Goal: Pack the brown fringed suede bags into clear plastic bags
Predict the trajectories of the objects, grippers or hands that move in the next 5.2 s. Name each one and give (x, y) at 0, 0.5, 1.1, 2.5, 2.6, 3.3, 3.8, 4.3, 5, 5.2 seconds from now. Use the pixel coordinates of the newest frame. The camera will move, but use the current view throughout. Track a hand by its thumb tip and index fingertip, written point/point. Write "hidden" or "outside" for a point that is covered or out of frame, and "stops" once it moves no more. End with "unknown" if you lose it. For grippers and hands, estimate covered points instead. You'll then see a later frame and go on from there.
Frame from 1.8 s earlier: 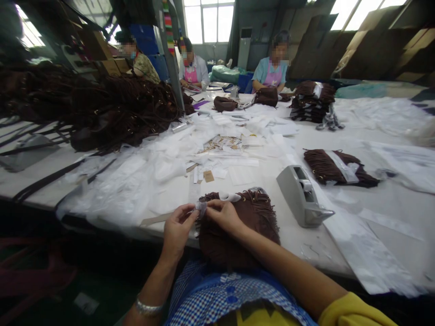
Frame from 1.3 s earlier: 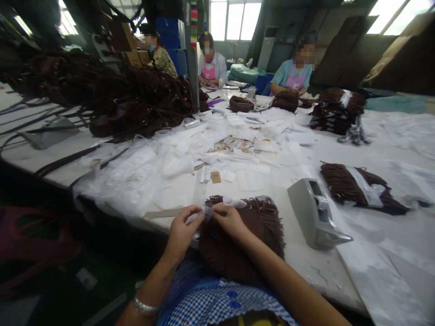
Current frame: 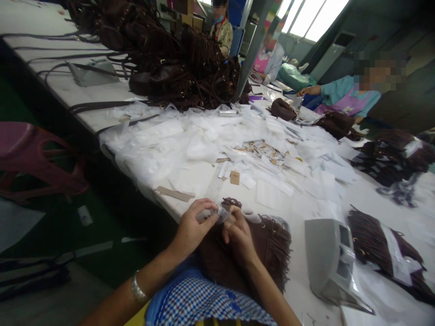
strap bundle in clear plastic sleeve: (218, 215) (221, 212) (222, 212) (222, 217) (221, 214) (215, 228) (217, 224) (224, 226) (230, 229) (239, 235)
left hand: (218, 216)/(218, 210) (222, 215)/(218, 207) (221, 213)/(218, 207) (220, 217)/(222, 211) (221, 219)/(219, 207) (212, 205)/(213, 201) (212, 195)/(214, 195) (211, 193)/(212, 190) (222, 193)/(216, 193) (215, 183)/(207, 184)
right hand: (226, 220)/(230, 213) (225, 215)/(227, 211) (226, 213)/(226, 209) (227, 227)/(224, 221) (228, 229)/(223, 223) (227, 232)/(228, 215) (217, 243)/(215, 238) (235, 252)/(233, 230) (238, 257)/(235, 262) (247, 258)/(238, 263)

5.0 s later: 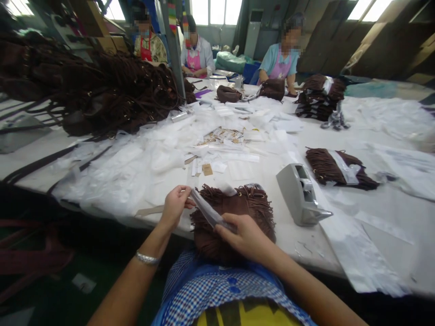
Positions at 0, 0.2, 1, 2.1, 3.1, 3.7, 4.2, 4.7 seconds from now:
strap bundle in clear plastic sleeve: (209, 212) (212, 211) (205, 209) (204, 213) (189, 213) (188, 211) (191, 209) (192, 207)
left hand: (193, 187)/(190, 189) (182, 182)/(179, 186) (205, 201)/(206, 203) (192, 194)/(195, 193) (192, 219)/(194, 214) (191, 219)/(191, 214) (190, 216)/(196, 210) (191, 213)/(197, 212)
right hand: (219, 228)/(219, 234) (222, 225)/(220, 233) (213, 222)/(209, 222) (214, 222)/(211, 225) (211, 205)/(216, 210) (208, 205)/(203, 216) (203, 206)/(195, 206) (201, 212)/(202, 215)

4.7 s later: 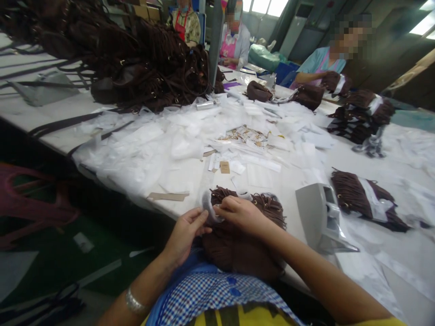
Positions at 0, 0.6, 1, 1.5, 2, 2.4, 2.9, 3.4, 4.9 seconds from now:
strap bundle in clear plastic sleeve: (210, 206) (210, 208) (212, 212) (206, 211) (201, 210) (201, 209) (201, 208) (205, 208) (205, 202)
small tan strip: hidden hidden hidden hidden hidden (235, 180) (236, 165) (212, 219) hidden
left hand: (210, 213)/(214, 212) (212, 216)/(213, 214) (210, 218)/(211, 214) (208, 218)/(204, 212) (199, 216)/(195, 210) (199, 214)/(196, 210) (197, 210)/(196, 207) (201, 212)/(198, 207) (202, 209)/(198, 201)
right hand: (218, 213)/(217, 216) (219, 221)/(213, 225) (226, 221)/(216, 216) (211, 219)/(210, 220) (241, 166)/(237, 166) (234, 183)/(239, 182) (237, 172)/(234, 174) (217, 220)/(216, 224) (209, 208)/(213, 211)

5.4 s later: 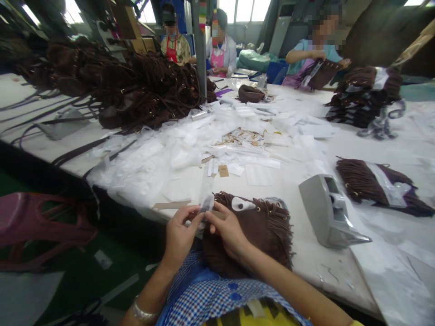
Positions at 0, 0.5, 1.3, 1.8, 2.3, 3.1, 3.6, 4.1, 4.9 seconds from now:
strap bundle in clear plastic sleeve: (207, 206) (205, 213) (207, 211) (207, 211) (207, 211) (205, 214) (206, 213) (207, 211) (207, 209)
left hand: (204, 214)/(200, 209) (195, 215)/(196, 212) (198, 220)/(200, 217) (201, 218)/(206, 218) (200, 222)/(200, 220) (200, 219)/(198, 216) (197, 215)/(197, 212) (202, 220)/(201, 218) (203, 217)/(201, 215)
right hand: (207, 212)/(208, 202) (209, 213)/(209, 204) (208, 215)/(208, 206) (209, 215)/(208, 206) (208, 216)/(207, 207) (207, 217)/(205, 210) (207, 215)/(205, 209) (208, 215)/(207, 208) (209, 213)/(209, 206)

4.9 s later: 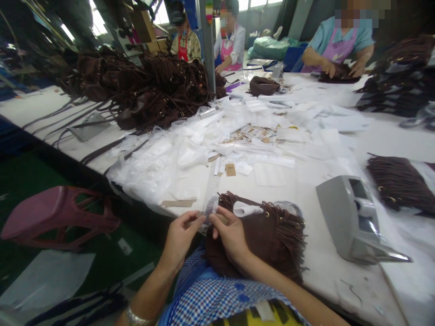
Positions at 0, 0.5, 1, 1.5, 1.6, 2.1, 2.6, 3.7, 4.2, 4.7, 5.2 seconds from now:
brown fringed suede bag: (256, 239) (256, 239) (256, 239) (256, 239) (256, 239) (256, 239) (256, 239) (258, 249) (255, 245) (250, 248) (250, 248)
left hand: (205, 218)/(204, 215) (202, 219)/(199, 215) (198, 216)/(196, 210) (201, 220)/(200, 217) (201, 220)/(200, 218) (198, 220)/(199, 217) (199, 217)/(200, 206) (209, 221)/(200, 197) (209, 218)/(204, 211) (211, 216)/(203, 205) (213, 213)/(205, 205)
right hand: (211, 215)/(212, 207) (207, 219)/(208, 213) (218, 213)/(214, 214) (203, 220)/(211, 219) (204, 219)/(212, 219) (204, 222)/(209, 222) (204, 219)/(209, 222) (213, 213)/(217, 215) (211, 215)/(213, 214) (379, 217)/(380, 210) (403, 239)/(392, 240)

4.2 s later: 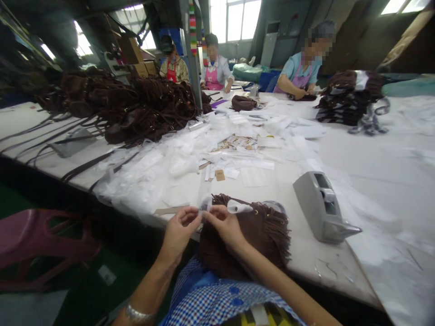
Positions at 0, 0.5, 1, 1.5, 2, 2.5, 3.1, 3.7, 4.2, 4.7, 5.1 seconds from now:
brown fringed suede bag: (246, 237) (242, 239) (242, 239) (242, 239) (240, 235) (237, 235) (240, 237) (244, 238) stops
strap bundle in clear plastic sleeve: (205, 206) (207, 206) (209, 205) (207, 205) (210, 205) (206, 205) (202, 208) (205, 207) (208, 202) (223, 176) (226, 178)
piece of clear tape: hidden hidden (345, 207) (347, 232) (209, 215) (203, 214) hidden hidden hidden hidden hidden
left hand: (203, 215)/(198, 211) (205, 215)/(197, 207) (206, 211)/(199, 207) (206, 210)/(199, 205) (207, 214)/(201, 202) (204, 218)/(198, 205) (197, 213)/(193, 202) (201, 216)/(194, 205) (205, 202)/(202, 194) (224, 175)/(224, 167) (236, 199)/(239, 198)
right hand: (205, 213)/(207, 212) (334, 198)/(335, 193) (352, 213)/(347, 216) (354, 235)/(351, 241) (212, 216)/(213, 224) (204, 215)/(212, 225) (219, 214)/(218, 215) (209, 215)/(214, 213) (231, 223)/(223, 213) (270, 212)/(265, 202) (260, 211)/(256, 203)

